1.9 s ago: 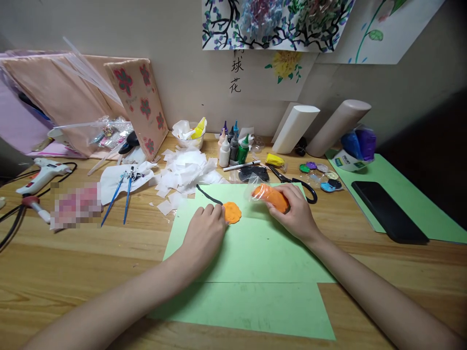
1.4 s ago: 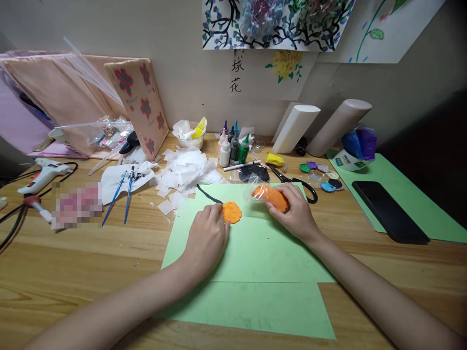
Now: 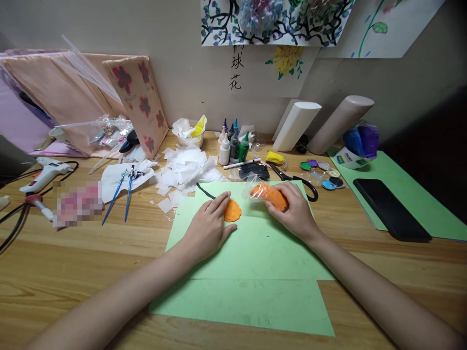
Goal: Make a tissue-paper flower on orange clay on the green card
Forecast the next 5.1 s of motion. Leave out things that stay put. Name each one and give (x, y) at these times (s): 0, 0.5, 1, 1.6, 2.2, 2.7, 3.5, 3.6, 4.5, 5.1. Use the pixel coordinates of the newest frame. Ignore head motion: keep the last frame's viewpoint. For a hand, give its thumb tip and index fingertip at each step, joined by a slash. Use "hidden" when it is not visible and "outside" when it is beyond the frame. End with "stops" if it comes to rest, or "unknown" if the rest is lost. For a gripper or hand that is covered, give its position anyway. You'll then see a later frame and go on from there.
bag of orange clay: (269, 195) (269, 196) (265, 197) (256, 210) (253, 215) (254, 217) (253, 224) (252, 224) (267, 195) (265, 197)
green card with black stem: (255, 235) (255, 236) (253, 234) (246, 251) (252, 229) stops
flat orange clay disc: (232, 210) (231, 211) (231, 211) (226, 229) (231, 206) stops
left hand: (237, 226)/(231, 204) (229, 221)/(224, 216) (237, 227)/(227, 210) (227, 207)/(232, 206) (242, 224)/(238, 222) (241, 219)/(241, 217) (246, 224)/(245, 226) (245, 222)/(244, 228) (229, 222)/(222, 218) (229, 218)/(222, 202)
right hand: (267, 201)/(269, 193) (267, 200)/(269, 193) (264, 202)/(266, 195) (257, 217)/(257, 204) (257, 221)/(254, 208) (255, 223)/(253, 212) (256, 228)/(252, 217) (256, 228)/(250, 218) (265, 200)/(268, 199) (264, 202)/(267, 200)

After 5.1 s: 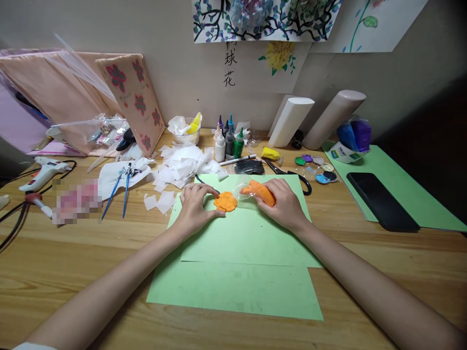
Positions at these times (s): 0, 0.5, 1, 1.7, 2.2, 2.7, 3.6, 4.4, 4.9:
left hand: (224, 213)/(218, 197) (218, 204)/(216, 194) (228, 209)/(219, 187) (230, 215)/(227, 191) (224, 213)/(225, 192) (230, 210)/(223, 190) (222, 207)/(220, 191) (219, 203)/(214, 188) (223, 226)/(222, 206)

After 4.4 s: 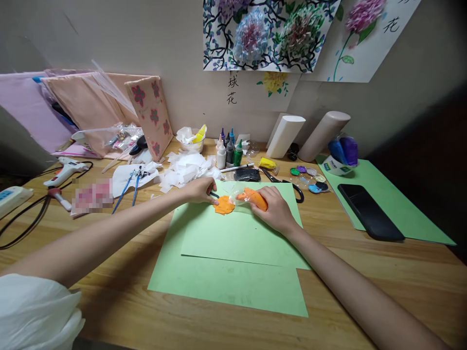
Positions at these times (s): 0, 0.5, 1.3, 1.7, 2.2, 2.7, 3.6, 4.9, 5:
bag of orange clay: (253, 198) (254, 198) (253, 198) (253, 198) (255, 196) (260, 192) stops
left hand: (218, 205)/(214, 191) (221, 225)/(221, 207) (225, 230)/(221, 203) (233, 232)/(225, 208) (231, 229)/(230, 213) (228, 233)/(233, 217) (225, 198)/(217, 188) (219, 223)/(226, 204) (221, 226)/(227, 207)
right hand: (252, 203)/(254, 200) (252, 202)/(255, 200) (252, 202)/(255, 200) (252, 202)/(255, 201) (254, 200)/(256, 199) (257, 196)/(260, 196) stops

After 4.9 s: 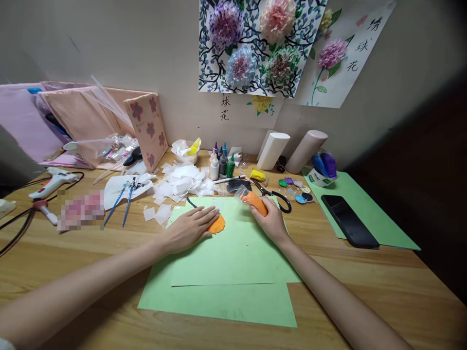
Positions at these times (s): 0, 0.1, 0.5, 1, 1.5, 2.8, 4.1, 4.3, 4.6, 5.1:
bag of orange clay: (254, 202) (253, 203) (280, 195) (301, 213) (316, 221) (255, 164) stops
green card with black stem: (233, 242) (233, 242) (234, 241) (236, 254) (239, 232) (237, 235) (237, 255) stops
flat orange clay disc: (216, 224) (216, 224) (217, 222) (219, 233) (225, 215) (219, 217) (217, 232) stops
left hand: (212, 235)/(219, 216) (214, 239)/(220, 219) (216, 245)/(219, 221) (210, 250)/(223, 223) (218, 226)/(226, 213) (211, 234)/(223, 221) (206, 221)/(208, 204) stops
right hand: (251, 206)/(253, 205) (251, 206)/(253, 205) (279, 198)/(282, 200) (304, 218)/(313, 213) (322, 226)/(325, 219) (228, 225)/(220, 220) (255, 207)/(247, 201) (276, 204)/(270, 202) (256, 183)/(254, 182) (244, 176)/(248, 175)

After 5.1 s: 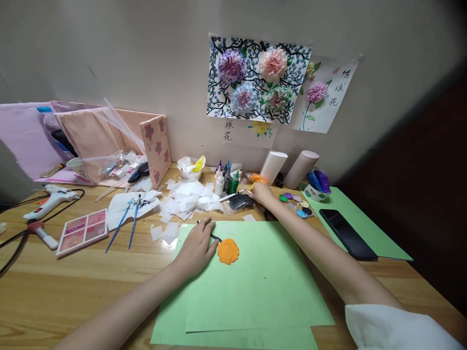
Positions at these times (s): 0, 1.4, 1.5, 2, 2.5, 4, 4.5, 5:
wooden sculpting stick: hidden (258, 179) (261, 200) (247, 246) (248, 228) (251, 236) stops
white tissue paper square: hidden hidden hidden (191, 211) (224, 234) (228, 237) stops
left hand: (216, 240)/(216, 225) (202, 224)/(202, 214) (192, 212)/(189, 205) (200, 212)/(199, 214) (220, 229)/(219, 231) (224, 230)/(224, 233) stops
right hand: (247, 192)/(251, 191) (267, 172)/(265, 173) (270, 190)/(267, 193) (251, 223)/(252, 228) (242, 216)/(236, 210) (231, 233)/(231, 236) stops

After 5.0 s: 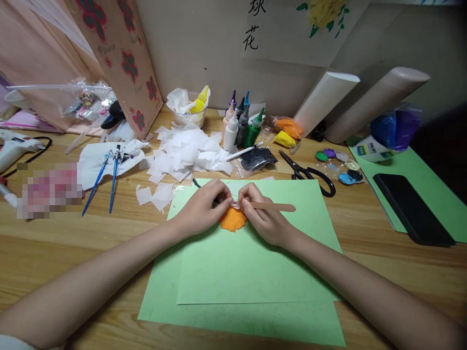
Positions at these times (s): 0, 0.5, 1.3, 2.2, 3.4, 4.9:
wooden sculpting stick: (270, 206) (290, 203) (290, 214) (294, 223) (283, 223) (270, 212)
white tissue paper square: hidden hidden (226, 187) (233, 207) stops
left hand: (231, 199)/(230, 203) (229, 189)/(237, 194) (222, 185)/(218, 183) (230, 200)/(229, 194) (227, 201)/(229, 190) (202, 177)/(207, 175)
right hand: (242, 199)/(242, 204) (257, 192)/(253, 197) (251, 203)/(246, 219) (256, 202)/(245, 214) (245, 207)/(248, 225) (240, 199)/(245, 217)

